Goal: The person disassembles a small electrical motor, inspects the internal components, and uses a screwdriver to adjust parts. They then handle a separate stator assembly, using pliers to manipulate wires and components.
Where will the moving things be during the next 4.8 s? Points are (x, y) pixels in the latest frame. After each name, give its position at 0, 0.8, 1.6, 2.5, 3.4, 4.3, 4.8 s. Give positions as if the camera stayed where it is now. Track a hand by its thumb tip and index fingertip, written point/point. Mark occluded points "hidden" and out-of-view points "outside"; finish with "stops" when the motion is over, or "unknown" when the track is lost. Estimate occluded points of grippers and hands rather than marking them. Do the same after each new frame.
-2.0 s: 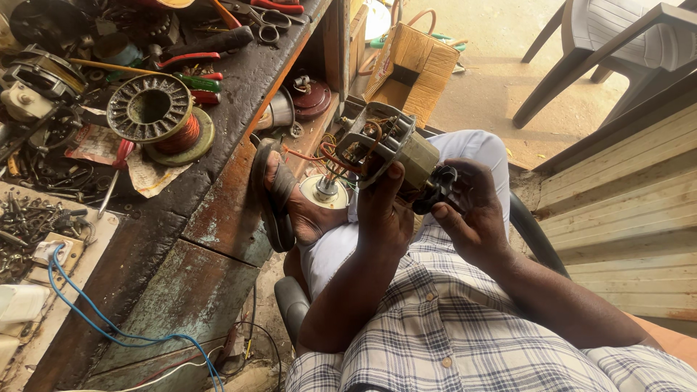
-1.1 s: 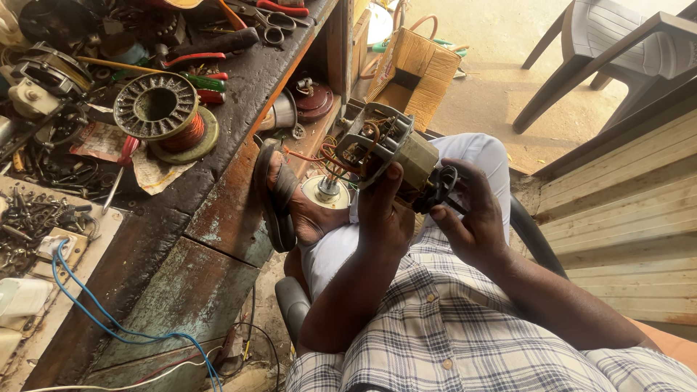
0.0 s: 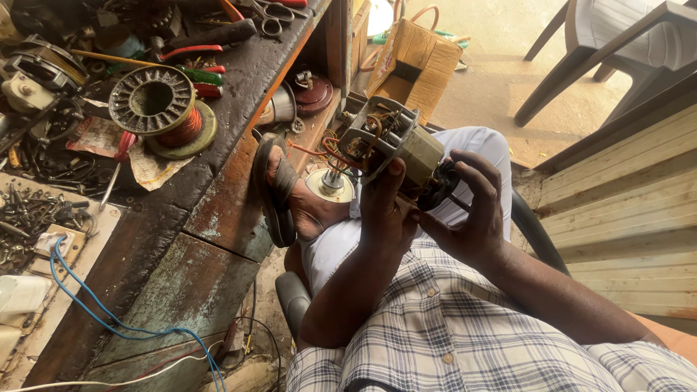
right hand: (412, 212)/(460, 164) (427, 212)/(457, 156) stops

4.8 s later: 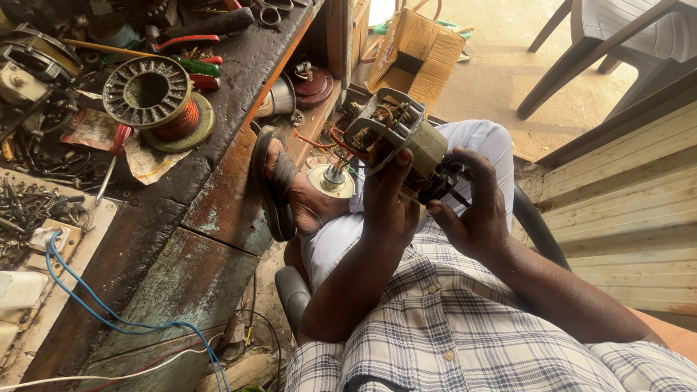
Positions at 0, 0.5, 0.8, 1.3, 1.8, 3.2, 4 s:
left hand: (403, 155)/(405, 133) (403, 154)/(407, 133) (396, 158)/(404, 137) (388, 155)/(394, 135) (391, 155)/(396, 134) (396, 155)/(398, 134) (398, 156)/(403, 137)

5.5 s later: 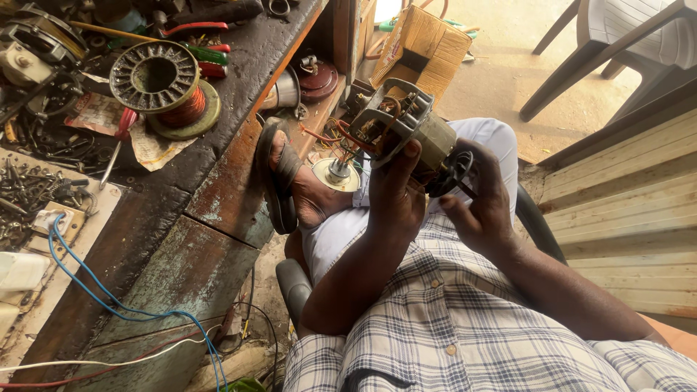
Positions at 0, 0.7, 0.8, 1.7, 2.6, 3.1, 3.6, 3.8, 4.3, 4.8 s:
right hand: (438, 200)/(464, 142) (437, 199)/(471, 142) (431, 203)/(479, 143) (427, 194)/(469, 148) (436, 193)/(466, 147) (427, 196)/(474, 151) (441, 196)/(469, 141) (426, 193)/(474, 149) (453, 184)/(466, 140) (407, 241)/(412, 191)

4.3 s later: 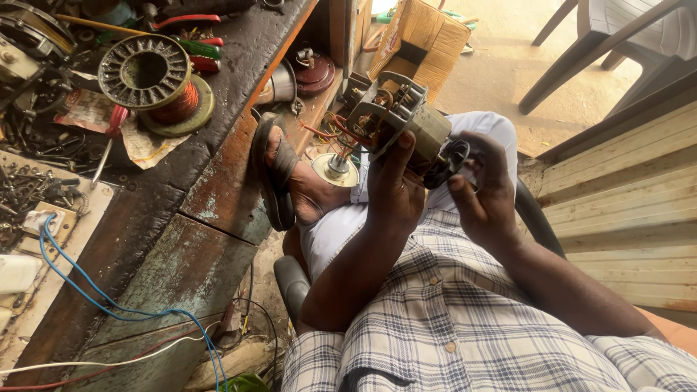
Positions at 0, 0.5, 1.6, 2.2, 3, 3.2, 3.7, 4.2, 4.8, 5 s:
small electric motor: (402, 122) (399, 121) (395, 122) (393, 124) (400, 124) (403, 126) (404, 127) (404, 126) (418, 124) (416, 125)
left hand: (404, 139)/(408, 118) (400, 138)/(406, 121) (391, 140)/(407, 117) (388, 144)/(401, 116) (398, 146)/(404, 124) (405, 145)/(406, 124) (408, 147)/(406, 123) (415, 149)/(407, 120) (438, 147)/(428, 122) (439, 146)/(431, 121)
right hand: (451, 181)/(465, 136) (405, 239)/(410, 188) (427, 189)/(462, 158) (435, 191)/(475, 142) (433, 191)/(474, 144) (473, 162)/(446, 149) (456, 179)/(462, 143) (431, 200)/(469, 142) (466, 180)/(471, 140) (447, 190)/(475, 144)

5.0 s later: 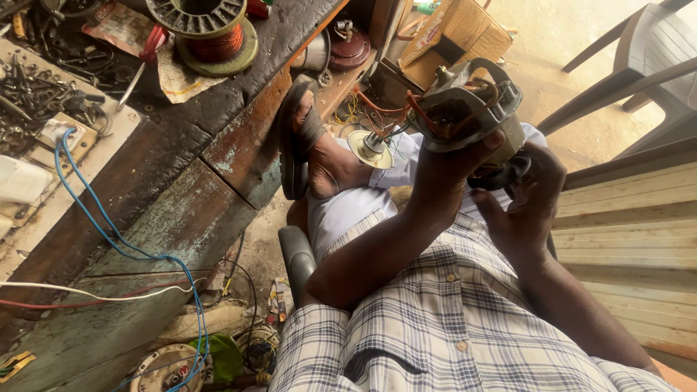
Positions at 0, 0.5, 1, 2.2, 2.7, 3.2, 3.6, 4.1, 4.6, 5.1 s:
small electric motor: (473, 114) (470, 112) (476, 116) (471, 113) (469, 110) (468, 109) (470, 108) (469, 107) (468, 106) (446, 96)
left hand: (494, 141)/(487, 114) (490, 138)/(485, 110) (502, 147)/(493, 116) (487, 137)/(483, 111) (483, 134)/(480, 113) (482, 132)/(481, 112) (484, 131)/(481, 112) (483, 130)/(481, 113) (479, 128)/(479, 114) (460, 117)/(459, 99)
right hand: (488, 188)/(527, 147) (488, 190)/(525, 147) (528, 181)/(500, 138) (471, 191)/(529, 151) (482, 189)/(522, 145) (473, 189)/(526, 147) (468, 185)/(530, 157) (467, 185)/(529, 158) (467, 184)/(529, 156) (476, 189)/(524, 151)

